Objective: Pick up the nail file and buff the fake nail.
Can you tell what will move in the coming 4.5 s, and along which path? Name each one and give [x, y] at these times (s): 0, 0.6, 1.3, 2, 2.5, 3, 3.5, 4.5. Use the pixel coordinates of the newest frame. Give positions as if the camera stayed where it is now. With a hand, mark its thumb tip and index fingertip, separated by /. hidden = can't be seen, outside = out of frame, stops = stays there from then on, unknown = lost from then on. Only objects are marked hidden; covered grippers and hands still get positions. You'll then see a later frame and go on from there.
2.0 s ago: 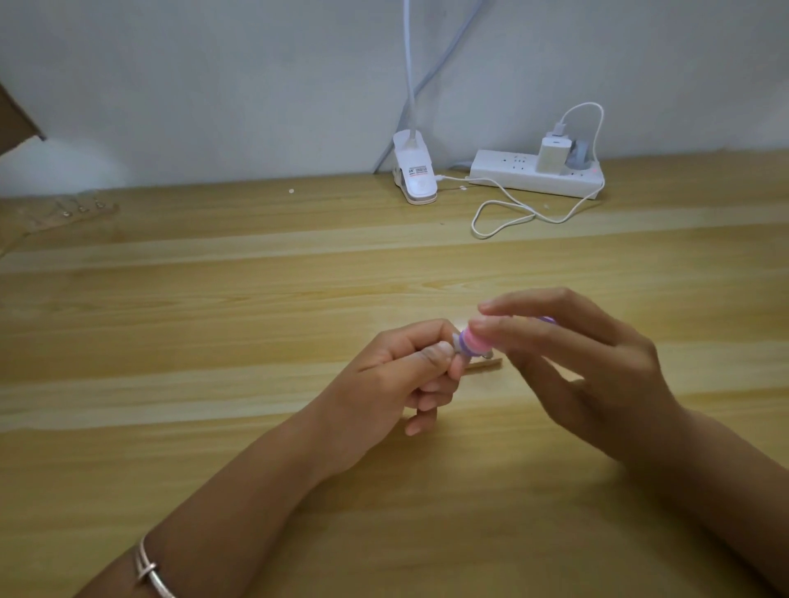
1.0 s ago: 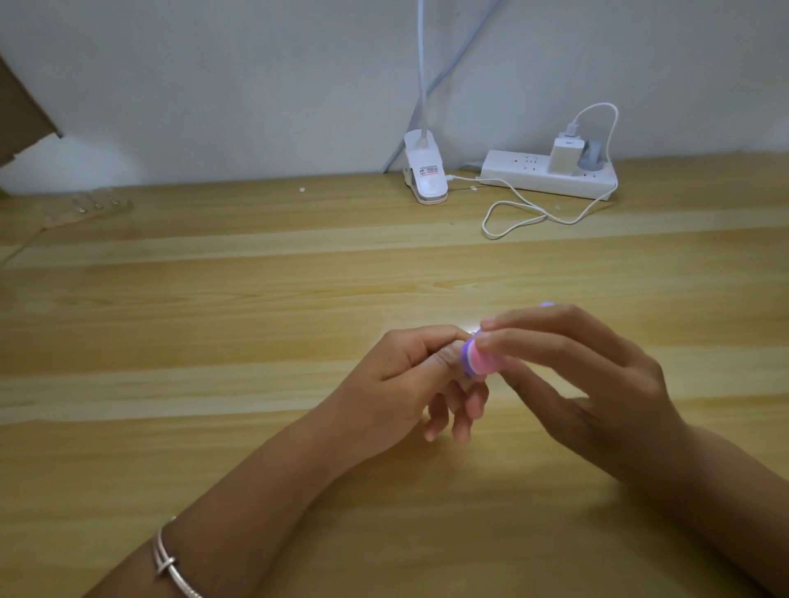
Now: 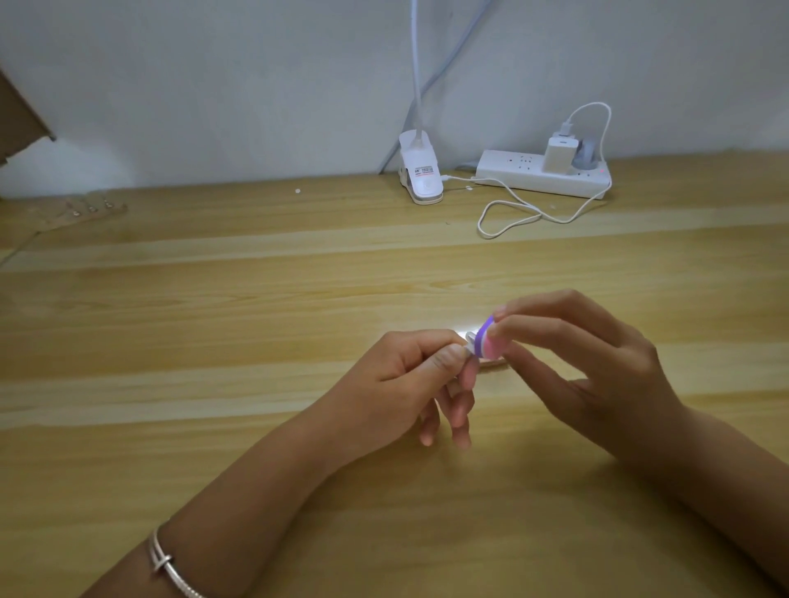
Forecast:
pink and purple round nail buffer: [491, 340] [486, 349] [493, 334] [491, 348] [501, 337] [510, 312] [488, 349] [484, 355]
fake nail on small metal holder: [470, 349] [466, 348] [467, 342] [469, 347] [476, 356] [470, 332] hidden hidden
left hand: [464, 345]/[470, 388] [463, 350]/[463, 391] [461, 340]/[456, 384] [475, 352]/[470, 400] [481, 352]/[469, 393] [461, 326]/[463, 367] [471, 356]/[493, 369] [468, 348]/[490, 358]
right hand: [502, 335]/[489, 332] [496, 343]/[483, 340] [500, 337]/[488, 325] [504, 343]/[491, 318] [527, 326]/[502, 327] [527, 319]/[514, 296] [507, 344]/[486, 330] [522, 332]/[487, 333]

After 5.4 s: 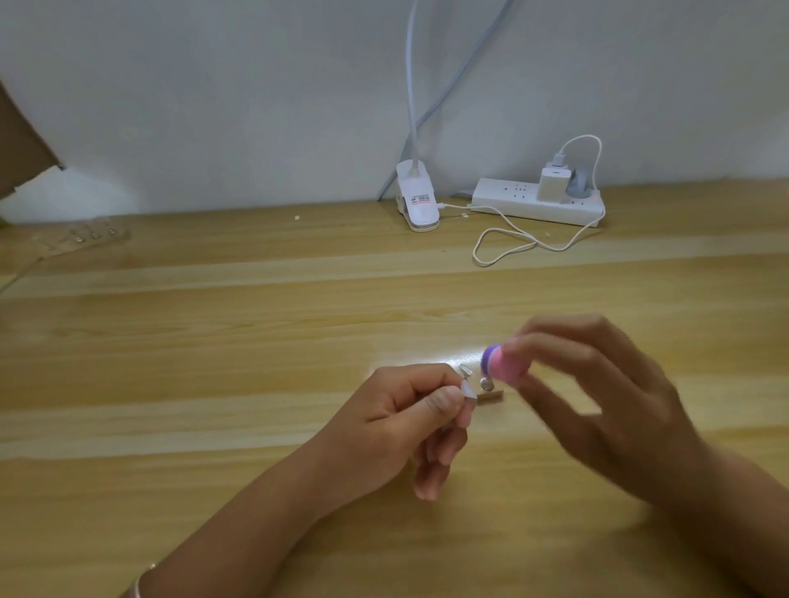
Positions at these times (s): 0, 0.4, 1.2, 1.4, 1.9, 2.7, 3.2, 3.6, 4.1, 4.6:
pink and purple round nail buffer: [504, 363] [488, 386] [466, 407] [505, 347] [478, 392] [506, 347] [459, 419] [476, 401] [505, 354] [471, 397]
fake nail on small metal holder: [469, 390] [456, 376] [467, 384] [469, 386] [464, 383] [454, 377] [454, 389] [456, 385] [453, 377] [453, 378]
left hand: [458, 389]/[462, 428] [452, 376]/[448, 418] [459, 391]/[472, 410] [459, 395]/[473, 405] [472, 394]/[479, 388] [446, 383]/[456, 413] [456, 393]/[454, 426] [456, 393]/[455, 426] [450, 386]/[448, 414] [454, 388]/[456, 419]
right hand: [513, 363]/[499, 340] [505, 377]/[487, 360] [504, 380]/[467, 378] [525, 345]/[497, 334] [503, 374]/[474, 371] [520, 348]/[498, 334] [482, 402]/[461, 386] [496, 390]/[470, 373] [520, 360]/[498, 342] [490, 387]/[469, 369]

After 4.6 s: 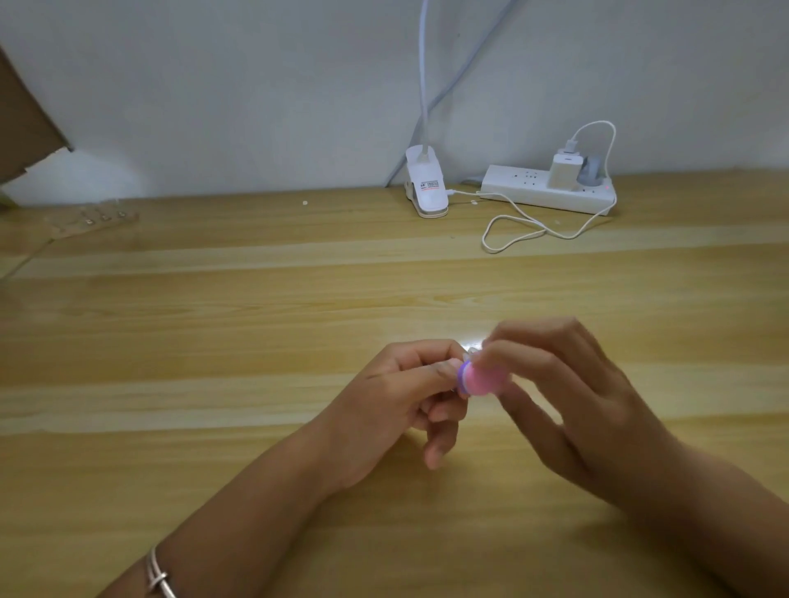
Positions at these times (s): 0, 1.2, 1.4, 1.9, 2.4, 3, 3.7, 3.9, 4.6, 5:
pink and purple round nail buffer: [482, 377] [480, 370] [486, 362] [513, 330] [487, 356] [480, 370] [468, 381] [490, 356] [475, 375] [489, 360]
fake nail on small metal holder: [465, 359] [462, 346] [465, 350] [415, 300] [465, 348] [467, 352] [470, 356] [470, 357] [469, 344] [468, 342]
left hand: [465, 368]/[467, 398] [454, 349]/[470, 383] [460, 357]/[470, 393] [411, 310]/[425, 334] [468, 368]/[475, 361] [457, 370]/[469, 362] [460, 372]/[474, 362] [459, 367]/[469, 360] [457, 356]/[467, 349] [463, 354]/[469, 350]
right hand: [501, 368]/[481, 349] [496, 365]/[485, 350] [497, 363]/[488, 330] [533, 330]/[515, 317] [506, 354]/[488, 333] [499, 360]/[478, 344] [491, 369]/[470, 352] [510, 352]/[491, 338] [497, 365]/[476, 355] [506, 354]/[492, 345]

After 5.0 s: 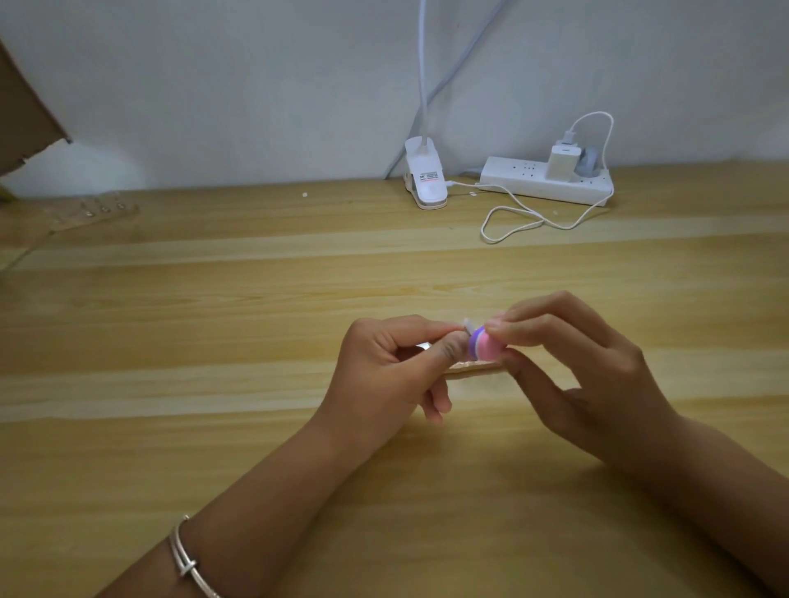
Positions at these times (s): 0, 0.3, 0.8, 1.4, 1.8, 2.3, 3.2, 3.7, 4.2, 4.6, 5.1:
pink and purple round nail buffer: [488, 344] [505, 325] [484, 351] [491, 350] [511, 321] [475, 372] [463, 380] [497, 338] [480, 359] [478, 358] [493, 345]
fake nail on small metal holder: [469, 327] [469, 326] [472, 330] [477, 335] [474, 338] [465, 348] [463, 350] [461, 347] [460, 348] [465, 344] [472, 339]
left hand: [463, 338]/[469, 335] [459, 337]/[471, 341] [466, 343]/[479, 345] [470, 346]/[490, 353] [459, 340]/[473, 367] [461, 355]/[452, 382] [458, 357]/[450, 382] [458, 352]/[450, 380] [464, 354]/[458, 390] [475, 357]/[471, 390] [471, 352]/[473, 385]
right hand: [506, 338]/[492, 329] [519, 325]/[505, 315] [502, 344]/[492, 330] [510, 340]/[495, 326] [525, 322]/[510, 310] [499, 356]/[476, 343] [498, 361]/[469, 347] [522, 328]/[490, 315] [507, 343]/[479, 328] [504, 347]/[476, 327] [512, 337]/[488, 315]

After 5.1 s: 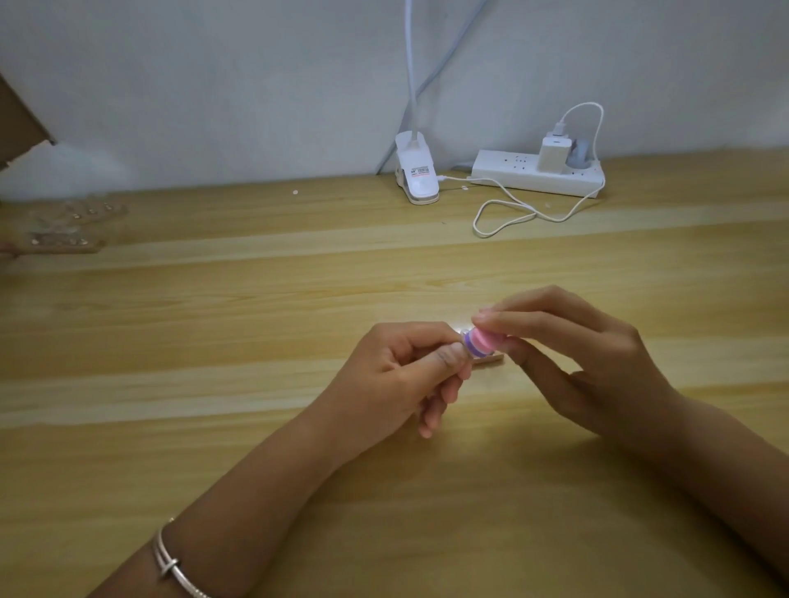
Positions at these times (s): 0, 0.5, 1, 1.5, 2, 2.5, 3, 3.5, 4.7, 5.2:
pink and purple round nail buffer: [485, 340] [483, 343] [468, 366] [465, 358] [478, 342] [488, 339] [474, 338] [476, 340] [484, 328] [475, 333]
left hand: [463, 347]/[465, 380] [459, 345]/[460, 380] [455, 340]/[457, 380] [455, 341]/[456, 380] [451, 336]/[453, 378] [450, 330]/[454, 369] [455, 335]/[471, 358] [459, 342]/[471, 335] stops
right hand: [504, 332]/[479, 310] [504, 332]/[481, 317] [487, 348]/[472, 332] [483, 346]/[466, 330] [503, 327]/[479, 321] [506, 333]/[482, 311] [494, 334]/[466, 312] [501, 333]/[470, 310] [505, 326]/[484, 316] [493, 334]/[479, 325]

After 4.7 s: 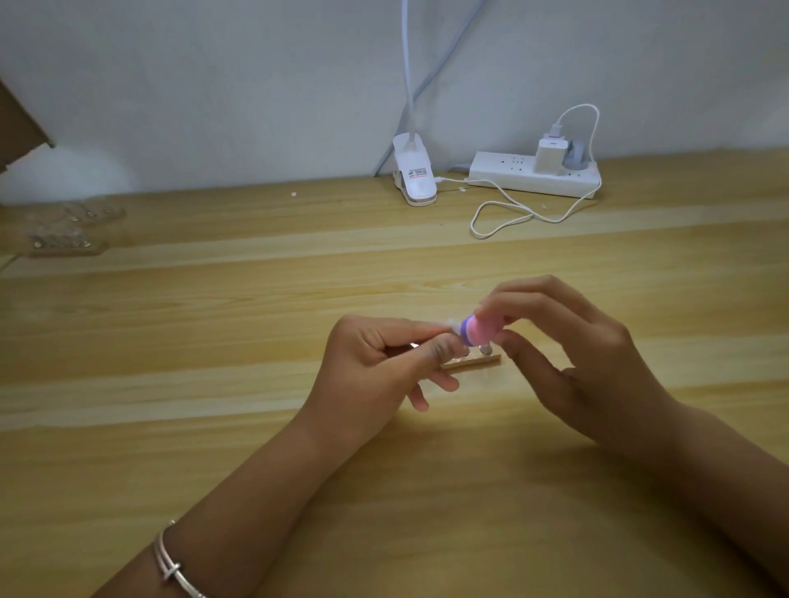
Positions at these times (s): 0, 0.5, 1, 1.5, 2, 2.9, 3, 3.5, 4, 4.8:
pink and purple round nail buffer: [481, 328] [472, 333] [464, 328] [457, 335] [477, 325] [458, 365] [459, 364] [499, 299] [480, 317] [478, 325]
left hand: [458, 342]/[463, 332] [461, 342]/[464, 331] [457, 339]/[465, 337] [452, 336]/[463, 333] [456, 346]/[463, 346] [461, 363]/[469, 353] [462, 360]/[470, 349] [450, 341]/[456, 339] [451, 339]/[463, 342] [470, 360]/[465, 349]
right hand: [501, 326]/[481, 316] [490, 334]/[476, 325] [478, 334]/[469, 317] [473, 337]/[463, 321] [492, 331]/[481, 316] [484, 353]/[462, 349] [485, 353]/[461, 350] [508, 313]/[503, 291] [490, 330]/[484, 292] [488, 339]/[486, 318]

